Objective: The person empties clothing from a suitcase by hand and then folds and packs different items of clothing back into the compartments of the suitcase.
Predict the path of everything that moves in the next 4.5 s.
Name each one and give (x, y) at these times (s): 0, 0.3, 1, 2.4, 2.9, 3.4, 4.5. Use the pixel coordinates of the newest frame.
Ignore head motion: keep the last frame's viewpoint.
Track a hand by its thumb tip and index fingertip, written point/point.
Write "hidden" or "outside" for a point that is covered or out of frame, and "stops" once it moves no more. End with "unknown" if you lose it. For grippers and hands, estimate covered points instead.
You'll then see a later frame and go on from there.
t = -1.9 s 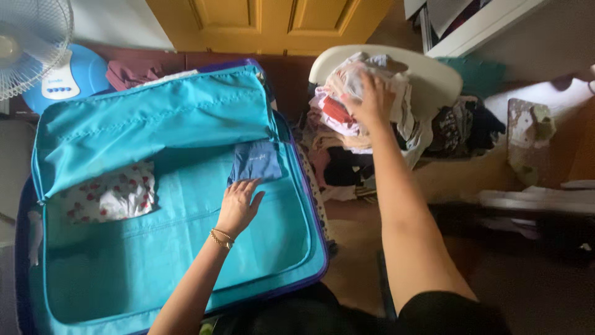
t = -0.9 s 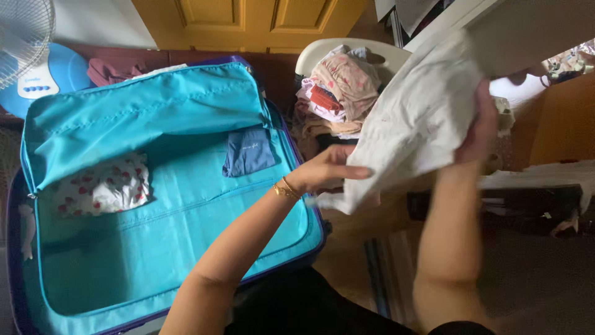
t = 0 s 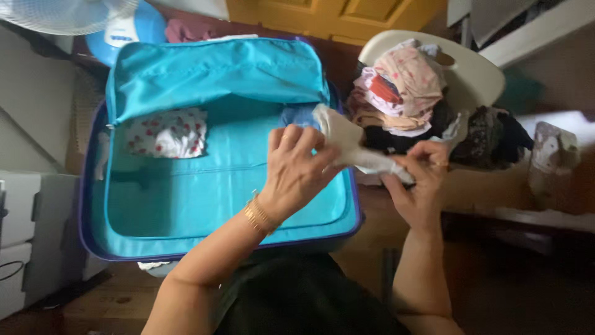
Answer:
white garment: (353, 147) (341, 173) (264, 177) (295, 128) stops
pale pink floral garment: (411, 76) (411, 76) (411, 76) (411, 76) (412, 68) (395, 148) (348, 151)
left hand: (339, 168)/(339, 149) (313, 176)/(312, 160) (236, 152)/(246, 139) (302, 142)/(313, 126) (321, 142)/(325, 123) (375, 128)/(386, 124) (342, 168)/(335, 168)
right hand: (389, 168)/(391, 151) (343, 174)/(334, 159) (278, 177)/(266, 178) (420, 107)/(420, 105) (418, 73)/(417, 69) (424, 146)/(418, 141) (362, 193)/(365, 183)

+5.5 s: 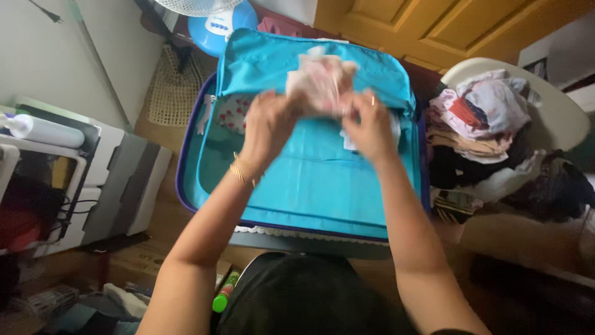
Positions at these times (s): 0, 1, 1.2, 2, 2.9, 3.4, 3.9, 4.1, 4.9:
pale pink floral garment: (322, 86) (301, 169) (288, 136) (259, 123) (255, 117) (248, 115) stops
pale lavender printed garment: (498, 102) (498, 102) (498, 102) (498, 102) (505, 107) (561, 116) outside outside (300, 136)
left hand: (300, 114)/(301, 101) (285, 163)/(273, 163) (263, 137)/(256, 132) (264, 119)/(252, 109) (315, 136)/(301, 119) (310, 139)/(295, 124) (401, 141)/(396, 128) (476, 149)/(486, 179) (313, 129)/(308, 119)
right hand: (344, 120)/(343, 101) (312, 173)/(323, 158) (304, 147)/(309, 131) (280, 130)/(283, 114) (513, 131)/(522, 120) outside outside outside (317, 143)/(327, 117)

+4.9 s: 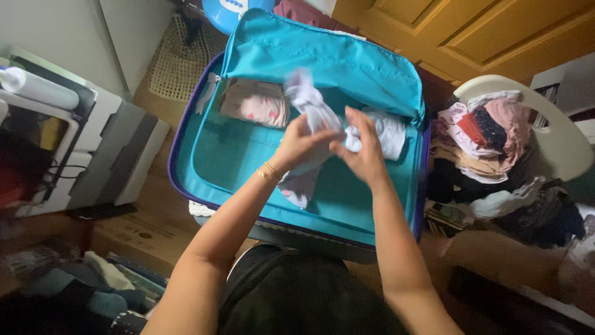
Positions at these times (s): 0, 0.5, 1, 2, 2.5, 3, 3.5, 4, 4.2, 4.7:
pale lavender printed garment: (310, 135) (305, 133) (310, 130) (293, 158) (273, 117) (271, 117) (265, 116) (262, 108) (261, 107) (258, 103)
pink top with straps: (509, 123) (509, 123) (509, 123) (509, 123) (509, 123) (509, 123) (509, 123) (509, 123) (510, 117) (549, 135)
left hand: (328, 132)/(324, 120) (296, 107)/(294, 77) (286, 150)/(283, 137) (278, 155)/(264, 144) (243, 100)/(241, 86) (253, 92)/(243, 82) (272, 101)/(267, 92) (291, 107)/(279, 92) (302, 109)/(290, 93) (307, 110)/(299, 94)
right hand: (331, 148)/(344, 122) (332, 109)/(338, 95) (337, 163)/(335, 150) (303, 161)/(318, 153) (289, 100)/(289, 100) (282, 95)/(299, 88) (281, 109)/(281, 98) (461, 123)/(460, 116) (511, 121)/(511, 119) (569, 121)/(581, 115)

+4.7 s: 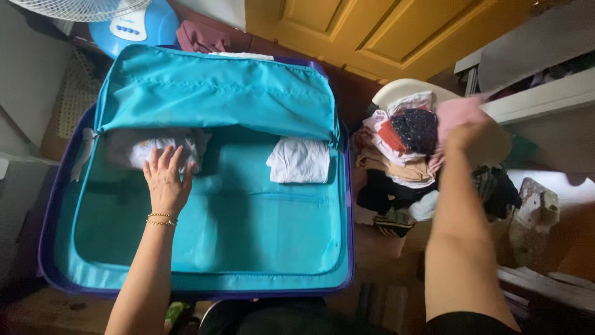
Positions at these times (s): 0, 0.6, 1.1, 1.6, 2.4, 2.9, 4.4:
pink top with straps: (457, 119) (304, 166) (229, 206) (234, 215) (224, 194) (223, 204) (222, 153)
left hand: (194, 163)/(181, 145) (277, 225)/(273, 188) (188, 179)/(177, 171) (207, 242)/(220, 215) (206, 230)/(203, 225) (197, 207)/(183, 196) (220, 159)/(211, 141)
right hand: (466, 110)/(475, 102) (336, 163)/(334, 141) (254, 197)/(266, 177) (245, 212)/(256, 167) (257, 210)/(250, 192) (233, 205)/(245, 191) (239, 160)/(244, 145)

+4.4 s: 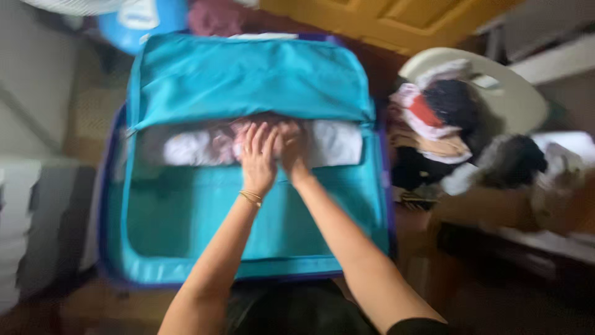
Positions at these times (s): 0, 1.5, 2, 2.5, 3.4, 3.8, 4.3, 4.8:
pink top with straps: (265, 140) (242, 140) stops
navy star-print pants: (450, 102) (509, 77) (310, 165) (168, 219) (219, 176) (231, 164) (282, 146) (220, 208)
left hand: (267, 146)/(259, 128) (269, 157)/(254, 132) (283, 165)/(274, 96) (162, 157)/(203, 137) (175, 162)/(122, 110) (188, 170)/(172, 136) (246, 221)/(252, 213) (208, 245)/(227, 208)
right hand: (278, 146)/(282, 130) (539, 81)/(533, 78) (383, 121)/(370, 118) (252, 167)/(220, 181) (248, 156)/(253, 114) (263, 164)/(267, 113) (332, 75)/(343, 45) (254, 151)/(254, 147)

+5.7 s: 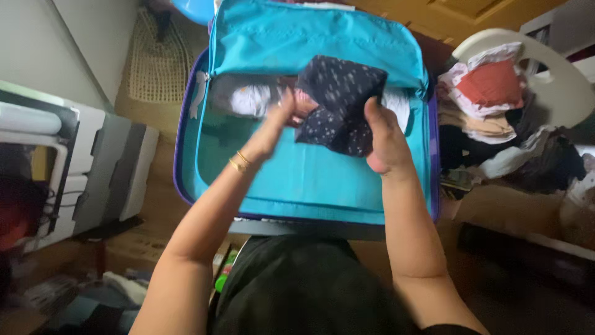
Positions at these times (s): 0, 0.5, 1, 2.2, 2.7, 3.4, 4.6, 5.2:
navy star-print pants: (338, 104) (343, 86) (297, 152) (348, 117) (380, 114) (342, 100) (360, 111) (360, 111)
rust-red garment: (490, 85) (490, 85) (490, 85) (490, 85) (490, 85) (490, 85) (551, 62) (456, 52)
left hand: (291, 93)/(302, 84) (334, 76)/(318, 66) (293, 180)/(283, 176) (349, 112)/(336, 103) (391, 96)/(386, 82) (404, 103)/(394, 100) (551, 58)/(558, 44) (394, 93)/(394, 80)
right hand: (373, 107)/(355, 102) (363, 89)/(371, 56) (317, 178)/(316, 170) (369, 125)/(381, 117) (404, 109)/(409, 97) (412, 110)/(411, 95) outside outside

